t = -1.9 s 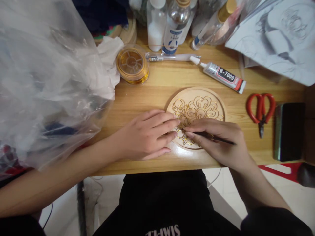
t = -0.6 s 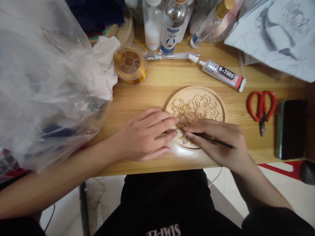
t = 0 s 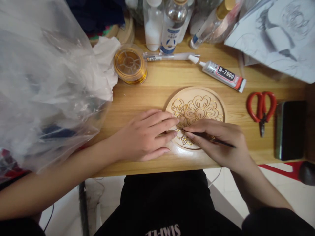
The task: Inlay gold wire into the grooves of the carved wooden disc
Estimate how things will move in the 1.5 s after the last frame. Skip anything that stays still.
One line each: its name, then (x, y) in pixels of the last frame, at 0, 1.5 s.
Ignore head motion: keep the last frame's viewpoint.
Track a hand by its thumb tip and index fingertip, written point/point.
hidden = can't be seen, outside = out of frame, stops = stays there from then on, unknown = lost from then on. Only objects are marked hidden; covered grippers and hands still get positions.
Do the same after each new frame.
black tweezers: (209, 138) (215, 130)
left hand: (169, 149)/(175, 135) (169, 151)/(171, 142)

